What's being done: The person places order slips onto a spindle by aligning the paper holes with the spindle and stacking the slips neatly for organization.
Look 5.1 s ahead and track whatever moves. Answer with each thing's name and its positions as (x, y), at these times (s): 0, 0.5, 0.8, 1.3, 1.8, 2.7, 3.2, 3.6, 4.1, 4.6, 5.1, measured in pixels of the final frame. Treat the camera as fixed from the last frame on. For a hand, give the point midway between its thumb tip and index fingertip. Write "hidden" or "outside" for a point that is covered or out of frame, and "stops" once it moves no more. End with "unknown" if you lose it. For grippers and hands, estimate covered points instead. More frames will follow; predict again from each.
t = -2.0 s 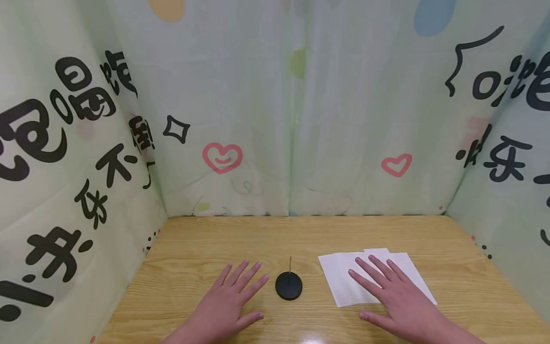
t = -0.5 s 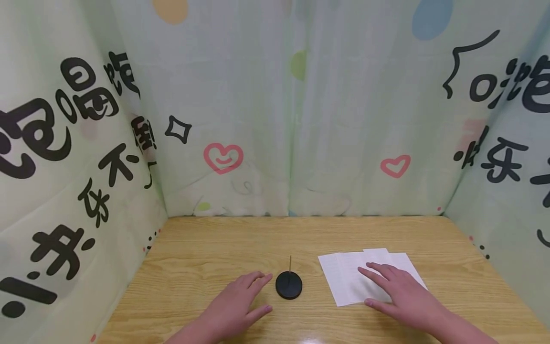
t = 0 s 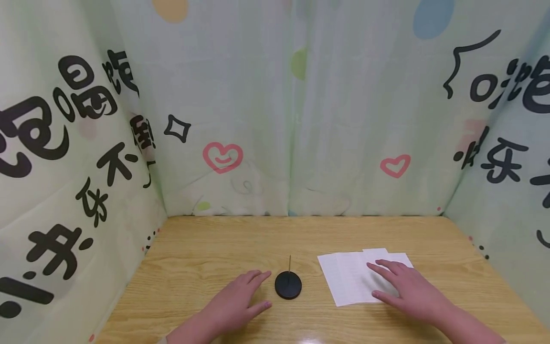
left hand: (279, 284) (281, 280) (282, 279) (285, 280) (285, 279) (289, 277) stops
right hand: (375, 277) (377, 270) (373, 266) (368, 262) (366, 259) (358, 258) (353, 258) stops

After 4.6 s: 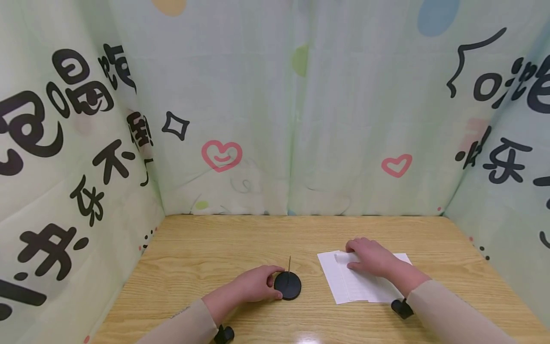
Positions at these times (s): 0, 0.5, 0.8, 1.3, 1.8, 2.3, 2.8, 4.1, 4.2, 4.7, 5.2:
white lined order slip: (354, 276) (356, 275) (356, 276) (356, 276) (354, 275) (353, 278) (347, 280) (326, 284) (325, 284) (317, 283) (312, 283)
right hand: (353, 258) (352, 255) (355, 252) (359, 248) (357, 246) (354, 247) (349, 248) (328, 250) (327, 250) (320, 248) (315, 249)

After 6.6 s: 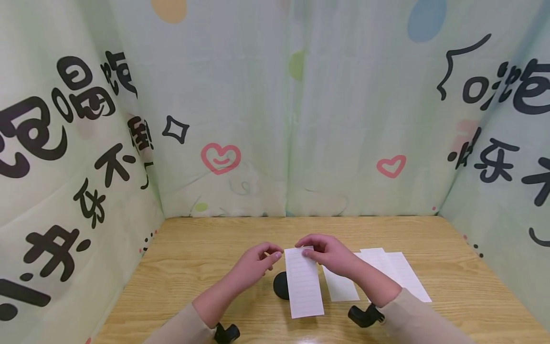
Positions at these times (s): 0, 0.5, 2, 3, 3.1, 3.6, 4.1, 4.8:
white lined order slip: (303, 281) (301, 281) (299, 282) (299, 284) (300, 285) (299, 288) (299, 291) (300, 296)
left hand: (290, 251) (296, 250) (297, 252) (294, 253) (294, 254) (294, 258) (293, 261) (292, 267)
right hand: (306, 247) (304, 247) (303, 249) (302, 250) (301, 251) (302, 256) (306, 259) (306, 262)

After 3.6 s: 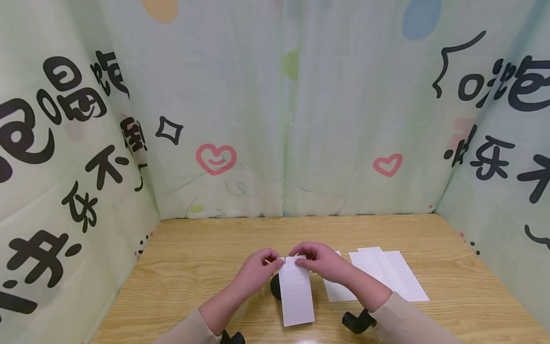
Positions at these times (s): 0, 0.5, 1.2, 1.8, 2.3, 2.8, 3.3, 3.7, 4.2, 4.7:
white lined order slip: (296, 290) (296, 292) (297, 297) (296, 303) (295, 306) (297, 310) stops
left hand: (290, 259) (289, 262) (289, 268) (289, 272) (289, 275) (287, 279) stops
right hand: (299, 257) (303, 259) (303, 263) (302, 269) (301, 272) (301, 276) (300, 276) (302, 276) (313, 268) (337, 259)

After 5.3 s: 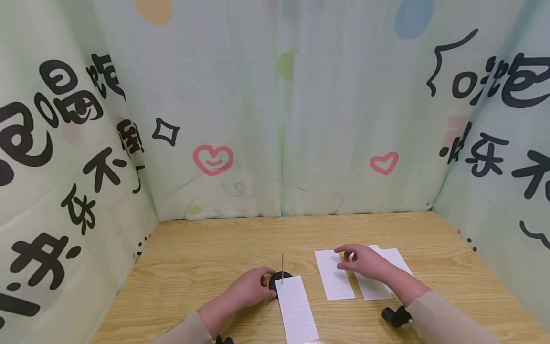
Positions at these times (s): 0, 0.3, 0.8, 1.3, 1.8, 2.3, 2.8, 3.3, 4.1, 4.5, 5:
right hand: (342, 258) (340, 257) (339, 255) (339, 256) (339, 257) (339, 253) (341, 245) (345, 241) stops

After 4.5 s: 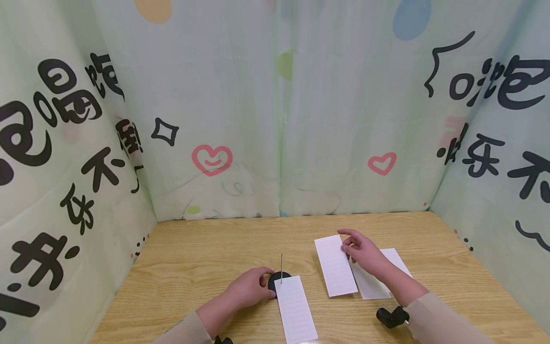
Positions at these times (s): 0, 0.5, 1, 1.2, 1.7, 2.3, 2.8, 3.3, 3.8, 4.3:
white lined order slip: (335, 266) (333, 266) (330, 266) (328, 267) (324, 267) (319, 267) (314, 268) (308, 269) (306, 271) (303, 275)
left hand: (283, 281) (283, 281) (283, 281) (283, 281) (283, 281) (283, 281) (283, 281) (283, 280) (281, 272) (278, 256)
right hand: (345, 237) (342, 237) (339, 237) (338, 237) (335, 237) (330, 238) (325, 238) (319, 239) (316, 239) (313, 242)

